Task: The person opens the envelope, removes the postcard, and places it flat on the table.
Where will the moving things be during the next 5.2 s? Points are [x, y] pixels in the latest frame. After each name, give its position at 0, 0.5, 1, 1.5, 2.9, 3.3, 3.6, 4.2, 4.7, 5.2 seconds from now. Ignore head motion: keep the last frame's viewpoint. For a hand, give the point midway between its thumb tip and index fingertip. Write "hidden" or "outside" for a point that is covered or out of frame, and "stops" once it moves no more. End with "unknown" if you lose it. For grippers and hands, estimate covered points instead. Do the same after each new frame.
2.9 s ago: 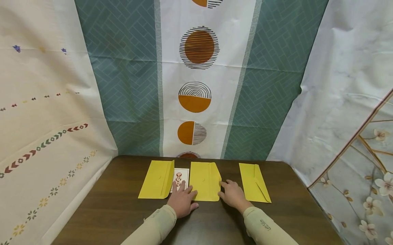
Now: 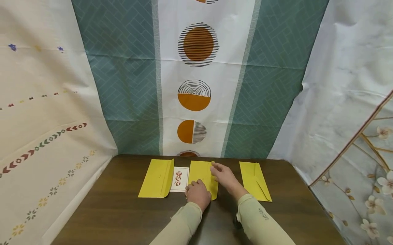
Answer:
left hand: [202, 190] [201, 188] [202, 188] [202, 185] [201, 191] [198, 192] [197, 193] stops
right hand: [210, 166] [214, 172] [212, 175] [206, 179] [209, 180] [208, 180] [209, 180] [207, 182] stops

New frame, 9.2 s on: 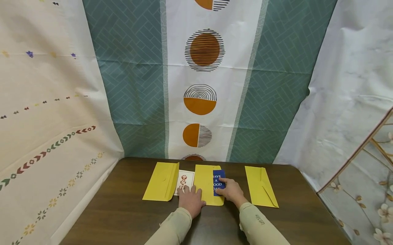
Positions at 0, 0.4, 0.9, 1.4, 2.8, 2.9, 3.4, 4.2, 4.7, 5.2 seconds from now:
blue "Have a good day" postcard: [218, 183] [219, 183] [220, 183] [220, 183] [226, 182] [227, 183] [236, 182] [228, 185] stops
left hand: [201, 198] [201, 198] [201, 199] [201, 199] [201, 199] [201, 199] [200, 198] [201, 199] [200, 199] [205, 186]
right hand: [216, 186] [218, 186] [219, 186] [219, 186] [227, 185] [228, 185] [237, 185] [229, 189] [230, 188] [252, 187]

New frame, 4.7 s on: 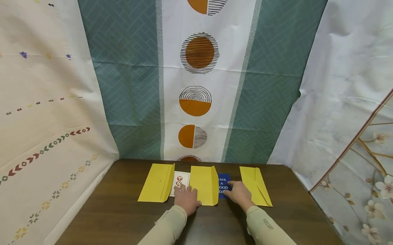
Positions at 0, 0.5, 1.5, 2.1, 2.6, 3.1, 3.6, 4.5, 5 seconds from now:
yellow envelope: [255, 186] [255, 186] [255, 186] [243, 188] stops
left hand: [196, 199] [201, 186] [245, 211] [246, 213] stops
right hand: [225, 188] [246, 186] [260, 188] [249, 193] [256, 190] [263, 196] [262, 198] [251, 184] [253, 185]

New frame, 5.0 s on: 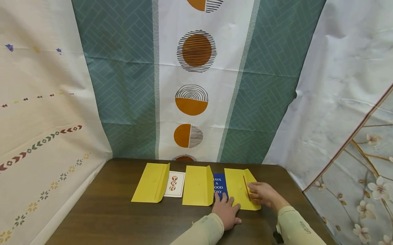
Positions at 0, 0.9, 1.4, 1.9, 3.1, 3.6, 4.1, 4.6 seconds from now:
right hand: [248, 185] [248, 186] [248, 188] [257, 187] stops

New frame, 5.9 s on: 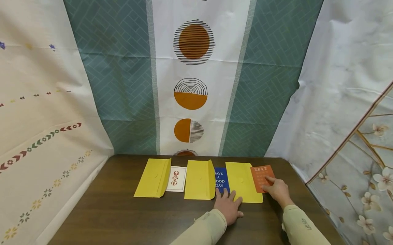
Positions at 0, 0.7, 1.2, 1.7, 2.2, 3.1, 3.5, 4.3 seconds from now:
orange postcard: [263, 179] [266, 181] [268, 181] stops
right hand: [263, 182] [267, 183] [268, 184] [272, 185] [272, 186] [271, 186] [272, 186] [273, 183]

